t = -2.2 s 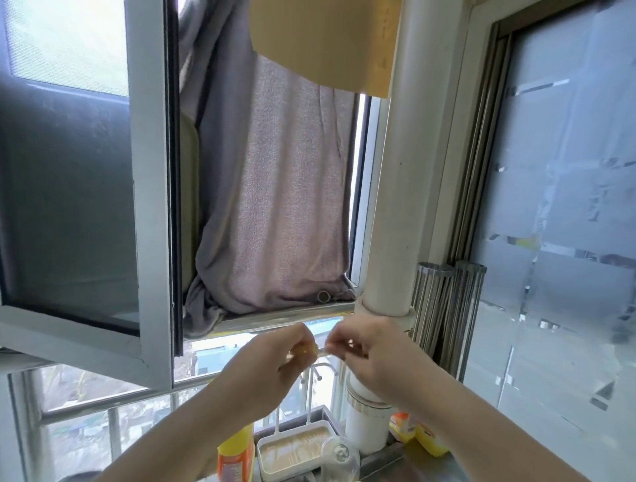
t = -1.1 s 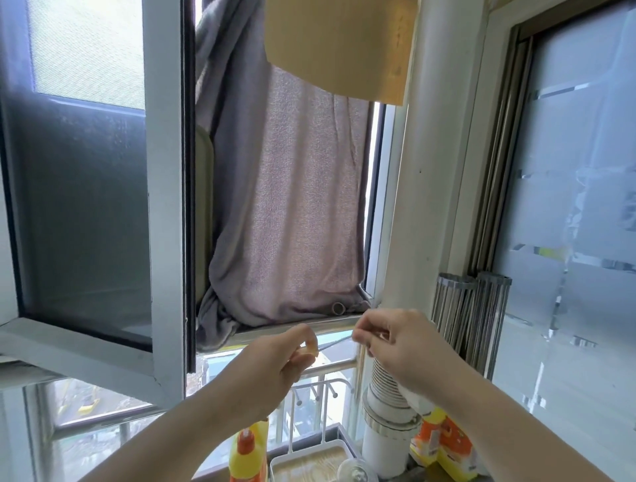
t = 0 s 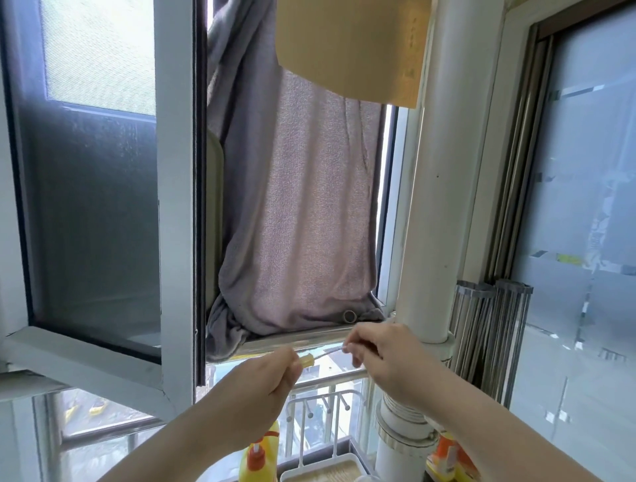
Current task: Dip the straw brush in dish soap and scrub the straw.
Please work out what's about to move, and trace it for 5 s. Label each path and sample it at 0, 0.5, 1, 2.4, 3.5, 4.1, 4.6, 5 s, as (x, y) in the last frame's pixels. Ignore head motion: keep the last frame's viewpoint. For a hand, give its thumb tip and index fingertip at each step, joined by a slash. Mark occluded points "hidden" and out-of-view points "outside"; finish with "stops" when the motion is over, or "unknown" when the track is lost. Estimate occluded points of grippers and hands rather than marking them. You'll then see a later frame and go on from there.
translucent yellowish straw: (304, 362) (304, 369) (302, 371) (300, 367) (287, 344) (310, 368) (299, 361) (306, 361)
thin white straw brush: (333, 351) (332, 354) (323, 364) (328, 366) (332, 343) (325, 361) (318, 361) (328, 355)
left hand: (300, 355)/(301, 368) (295, 361)/(296, 379) (303, 370)/(307, 371) (290, 372)/(293, 369) (285, 346)/(303, 343) (301, 362)/(302, 385) (290, 353)/(303, 365) (302, 350)/(309, 372)
right hand: (342, 346)/(334, 354) (335, 346)/(336, 356) (329, 355)/(329, 364) (337, 364)/(339, 378) (353, 342)/(345, 347) (332, 357)/(326, 359) (329, 354)/(333, 365) (334, 348)/(334, 356)

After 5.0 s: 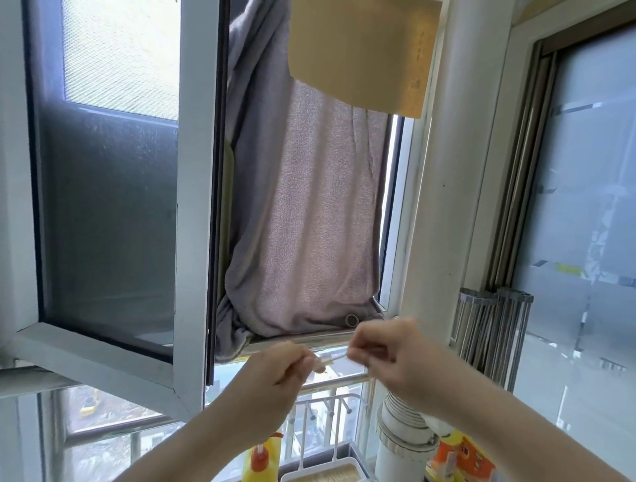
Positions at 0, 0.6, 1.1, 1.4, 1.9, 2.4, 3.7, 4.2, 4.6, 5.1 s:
translucent yellowish straw: (319, 363) (318, 363) (325, 371) (321, 378) (321, 378) (310, 365) (295, 368) (291, 388) (298, 400) (306, 398)
thin white straw brush: (340, 357) (343, 351) (344, 360) (335, 377) (334, 376) (327, 361) (335, 393) (335, 382) (335, 390) (337, 389)
left hand: (315, 351)/(321, 373) (315, 356)/(314, 382) (313, 369)/(319, 382) (308, 363)/(316, 386) (309, 364)/(311, 385) (302, 351)/(311, 373) (291, 364)/(295, 359) (284, 391)/(298, 378) (296, 396)/(310, 387) (309, 400)/(316, 406)
right hand: (346, 351)/(346, 359) (351, 345)/(344, 347) (345, 354)/(340, 359) (342, 362)/(338, 369) (337, 362)/(338, 371) (331, 356)/(334, 365) (341, 395)/(345, 409) (360, 381)/(345, 380) (351, 382)/(340, 386) (342, 379)/(344, 385)

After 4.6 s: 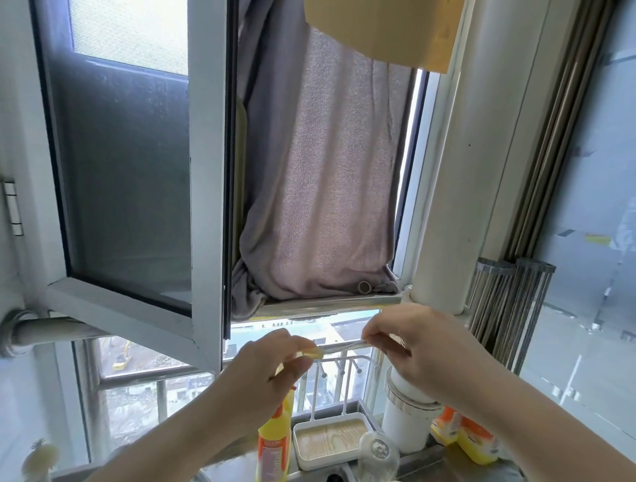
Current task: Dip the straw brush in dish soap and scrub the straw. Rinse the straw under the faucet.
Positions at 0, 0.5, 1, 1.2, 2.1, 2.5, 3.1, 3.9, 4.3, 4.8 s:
translucent yellowish straw: (312, 352) (320, 350) (326, 384) (310, 398) outside outside outside outside outside outside
thin white straw brush: (348, 344) (350, 344) (357, 378) (374, 392) outside outside outside outside outside outside
left hand: (310, 348)/(324, 340) (322, 352)/(329, 357) (313, 376)/(320, 403) (297, 403)/(306, 418) outside outside outside outside outside outside
right hand: (365, 337)/(353, 340) (355, 334)/(357, 340) (371, 373)/(379, 385) (393, 392)/(402, 408) outside outside outside outside outside outside

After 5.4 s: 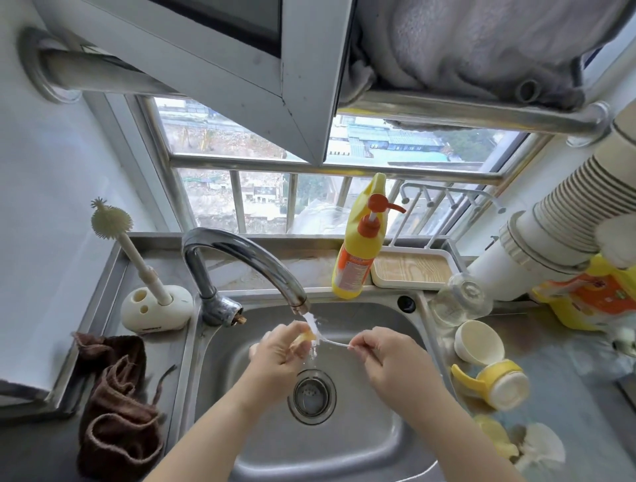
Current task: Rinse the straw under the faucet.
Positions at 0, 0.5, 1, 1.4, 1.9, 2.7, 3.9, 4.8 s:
translucent yellowish straw: (304, 338) (317, 341) (310, 344) (309, 344) (318, 348) (318, 342) (313, 343) (313, 342)
thin white straw brush: (337, 344) (326, 336) (318, 339) (325, 339) (330, 344) (333, 334) (328, 335) (325, 337)
left hand: (311, 342)/(323, 332) (313, 333)/(313, 345) (310, 335)/(309, 346) (307, 338)/(311, 344) (317, 347)/(320, 363) (317, 337)/(315, 357) (311, 349)/(311, 350) (310, 339)/(311, 353)
right hand: (357, 340)/(345, 342) (328, 323)/(329, 326) (323, 331)/(321, 337) (324, 326)/(319, 333) (316, 339)/(318, 343) (328, 322)/(328, 327) (331, 325)/(331, 328) (324, 328)/(326, 332)

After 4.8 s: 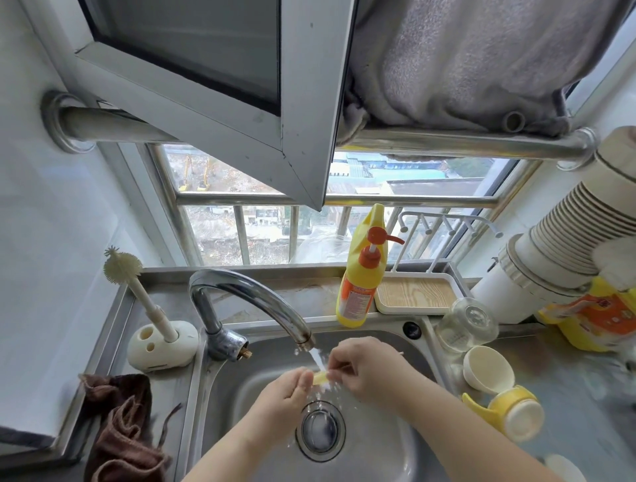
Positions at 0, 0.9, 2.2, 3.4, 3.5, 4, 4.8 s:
translucent yellowish straw: (319, 378) (311, 382) (305, 378) (322, 382) (327, 377) (337, 388) (335, 383)
thin white straw brush: (331, 372) (365, 376) (324, 365) (336, 377) (350, 363) (351, 379) (357, 367)
left hand: (316, 375)/(317, 388) (308, 374)/(311, 374) (300, 376)/(300, 395) (312, 378)/(324, 392) (310, 383)/(325, 388) (320, 384)/(318, 396) (322, 387)/(323, 393)
right hand: (330, 362)/(332, 366) (379, 378)/(382, 391) (327, 361)/(327, 373) (337, 365)/(344, 378) (348, 356)/(354, 372) (354, 364)/(362, 386) (355, 360)/(354, 366)

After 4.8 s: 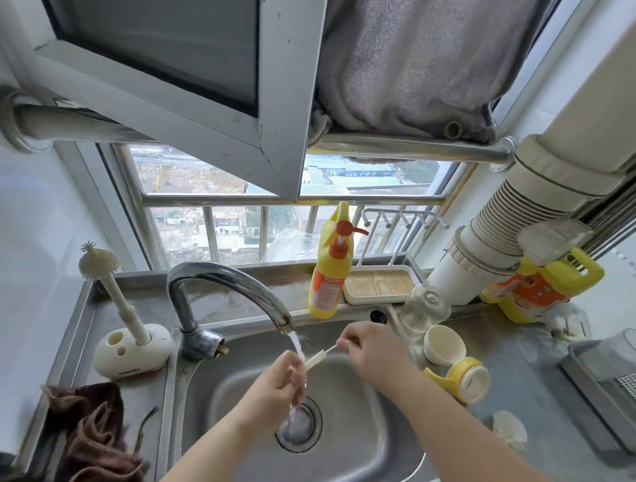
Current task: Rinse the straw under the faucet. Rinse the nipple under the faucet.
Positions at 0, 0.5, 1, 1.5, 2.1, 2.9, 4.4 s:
translucent yellowish straw: (313, 361) (294, 372) (329, 365) (359, 289) (356, 293) stops
thin white straw brush: (332, 348) (312, 361) (382, 338) (411, 298) (402, 294) (507, 413) (322, 367)
yellowish silicone nipple: (458, 425) (458, 425) (458, 425) (458, 425) (458, 425) (464, 435) (281, 378)
left hand: (300, 371)/(301, 377) (288, 376)/(289, 385) (322, 391)/(334, 389) (363, 300)/(363, 306) (365, 300)/(357, 300) (483, 451)/(487, 432) (297, 378)/(303, 374)
right hand: (330, 342)/(329, 348) (313, 352)/(315, 358) (400, 347)/(397, 357) (419, 304)/(414, 310) (412, 301)/(409, 306) (522, 434)/(523, 440) (337, 350)/(327, 353)

